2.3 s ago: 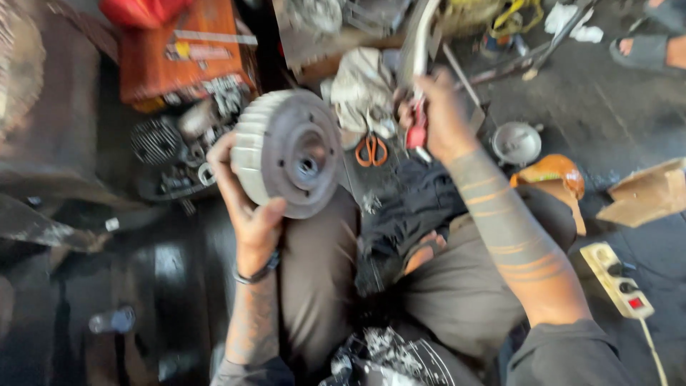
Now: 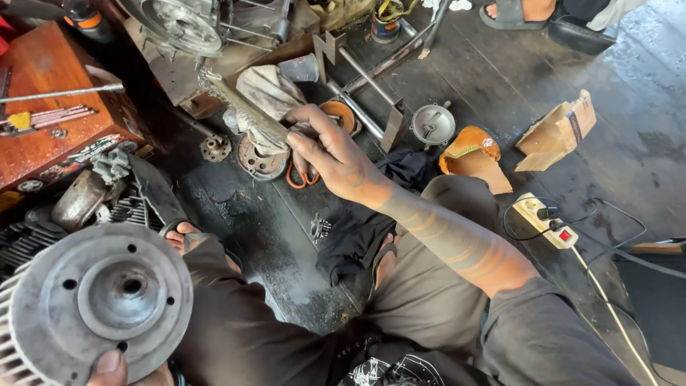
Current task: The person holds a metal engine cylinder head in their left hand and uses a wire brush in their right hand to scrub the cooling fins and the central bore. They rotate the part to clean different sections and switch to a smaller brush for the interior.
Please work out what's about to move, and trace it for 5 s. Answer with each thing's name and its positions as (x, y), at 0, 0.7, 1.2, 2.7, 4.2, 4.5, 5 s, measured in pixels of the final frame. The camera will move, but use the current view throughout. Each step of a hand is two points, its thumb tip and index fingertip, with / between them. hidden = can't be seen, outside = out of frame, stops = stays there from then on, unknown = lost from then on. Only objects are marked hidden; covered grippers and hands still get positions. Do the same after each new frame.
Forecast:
finned metal cylinder head: (94, 306) (118, 266) (91, 300) (104, 273) (116, 258) (115, 258) (121, 258)
wire brush with red handle: (270, 124) (239, 175) (230, 179) (241, 209) (238, 214) (235, 147) (227, 199)
left hand: (149, 355)/(143, 366) (147, 293)/(32, 279) (125, 327)/outside (144, 292)/(55, 254) (175, 282)/(71, 234) (161, 284)/(65, 231) (162, 286)/(71, 230)
right hand: (295, 137)/(285, 123) (271, 180)/(253, 161) (264, 182)/(251, 167) (272, 203)/(247, 194) (264, 212)/(245, 200) (256, 160)/(236, 147) (249, 195)/(225, 187)

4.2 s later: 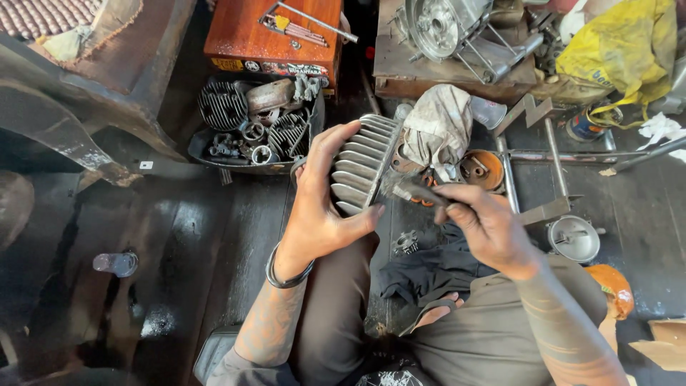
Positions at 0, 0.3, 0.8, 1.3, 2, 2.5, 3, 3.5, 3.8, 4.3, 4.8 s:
finned metal cylinder head: (364, 164) (357, 163) (357, 165) (359, 166) (353, 164) (355, 164) (331, 158) (346, 164) (354, 167) (360, 166) (361, 165)
wire brush with red handle: (427, 194) (461, 143) (418, 176) (457, 136) (416, 193) (421, 171) (396, 183) (403, 162) (409, 146) (405, 153) (409, 149)
left hand: (379, 211)/(359, 127) (365, 204)/(347, 121) (362, 206)/(347, 123) (374, 211)/(346, 119) (371, 215)/(342, 125) (368, 195)/(335, 117) (340, 184)/(299, 114) (363, 196)/(322, 120) (380, 200)/(338, 123) (381, 199)/(341, 122) (386, 198)/(344, 123)
right hand: (449, 209)/(441, 188) (468, 164)/(463, 144) (435, 185)/(429, 166) (471, 155)/(462, 144) (446, 202)/(434, 193) (442, 183)/(427, 173) (418, 200)/(412, 189) (417, 182)/(409, 178) (410, 169)/(414, 168) (401, 180)/(413, 178) (398, 177)/(415, 172)

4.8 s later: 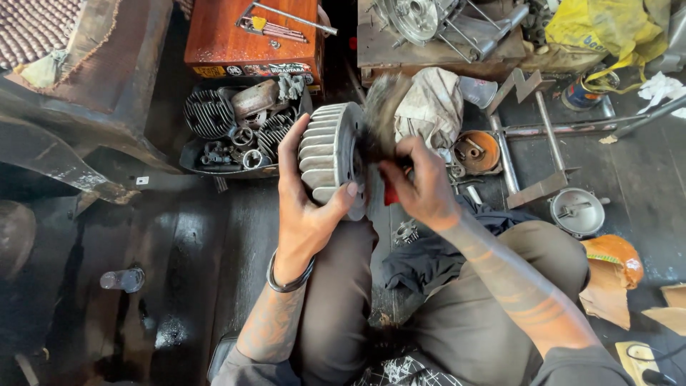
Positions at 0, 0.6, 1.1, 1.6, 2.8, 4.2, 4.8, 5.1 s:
finned metal cylinder head: (333, 159) (335, 157) (338, 159) (343, 160) (337, 161) (333, 167) (326, 169) (319, 170)
wire brush with red handle: (385, 137) (381, 143) (380, 159) (389, 145) (372, 165) (386, 160) (385, 170) (379, 167)
left hand: (361, 189)/(311, 118) (362, 188)/(311, 114) (356, 184)/(313, 116) (362, 191)/(318, 118) (346, 191)/(313, 117) (341, 195)/(309, 118) (321, 206)/(296, 124) (310, 207)/(289, 122)
right hand: (377, 167)/(393, 159) (377, 170)/(387, 163) (376, 183)/(388, 179) (381, 170)/(395, 165) (372, 186)/(388, 181) (382, 188)/(392, 182) (384, 210)/(386, 182) (380, 221)/(384, 173)

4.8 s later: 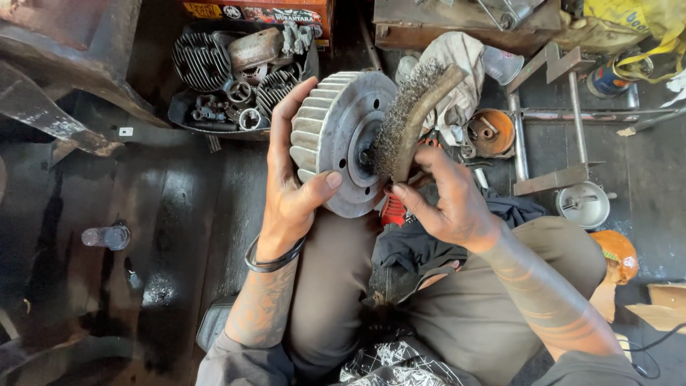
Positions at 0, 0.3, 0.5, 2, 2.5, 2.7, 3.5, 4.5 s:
finned metal cylinder head: (343, 142) (334, 142) (337, 141) (329, 130) (330, 131) (329, 132) (316, 132) (322, 137)
wire brush with red handle: (405, 148) (398, 144) (398, 137) (365, 128) (375, 109) (369, 131) (461, 100) (424, 158)
left hand: (333, 183)/(313, 84) (320, 183)/(304, 81) (329, 187)/(308, 80) (303, 138)/(286, 76) (302, 144)/(280, 79) (301, 142)/(280, 79) (322, 174)/(270, 83) (347, 200)/(296, 104)
right hand: (399, 193)/(405, 162) (392, 203)/(403, 152) (390, 188)/(399, 136) (392, 173)/(376, 126) (400, 162)/(385, 119) (391, 183)/(381, 140) (492, 135)/(481, 106) (472, 183)/(449, 156)

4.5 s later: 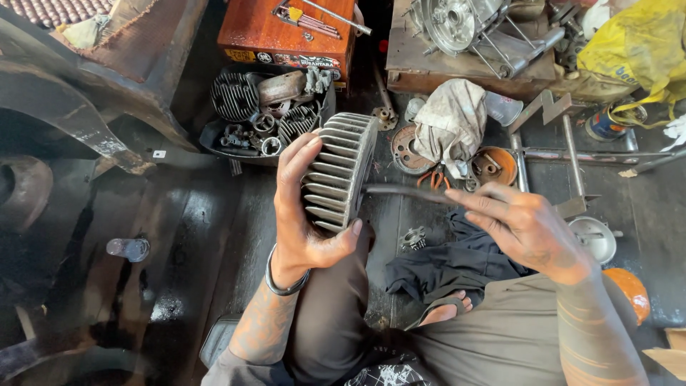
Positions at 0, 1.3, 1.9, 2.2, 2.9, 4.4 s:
finned metal cylinder head: (340, 172) (348, 172) (350, 171) (351, 171) (349, 173) (355, 177)
wire brush with red handle: (429, 194) (433, 192) (430, 200) (433, 205) (436, 193) (443, 213)
left hand: (358, 227)/(320, 144) (364, 229)/(335, 142) stops
right hand: (472, 219)/(451, 193) (473, 221)/(457, 196) (471, 224)/(455, 198) (474, 228)/(456, 203) (473, 221)/(457, 197) (476, 228)/(461, 206)

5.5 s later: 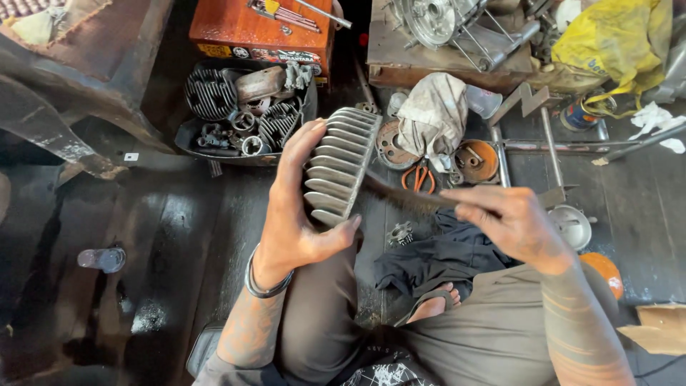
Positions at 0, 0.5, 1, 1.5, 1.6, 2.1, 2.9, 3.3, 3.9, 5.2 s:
finned metal cylinder head: (341, 167) (340, 164) (338, 165) (338, 165) (338, 165) (336, 164) (338, 161) (337, 161) (336, 161) (329, 157)
wire brush with red handle: (423, 198) (418, 202) (419, 193) (426, 185) (417, 201) (416, 197) (419, 203) (424, 183) (416, 190) (416, 188)
left hand: (355, 223)/(325, 130) (351, 221)/(320, 127) (352, 220)/(322, 127) (351, 222)/(320, 128) (351, 221)/(321, 128) (350, 220)/(320, 126) (348, 219)/(319, 127) (348, 216)/(320, 123) (347, 218)/(318, 124) (337, 215)/(307, 118)

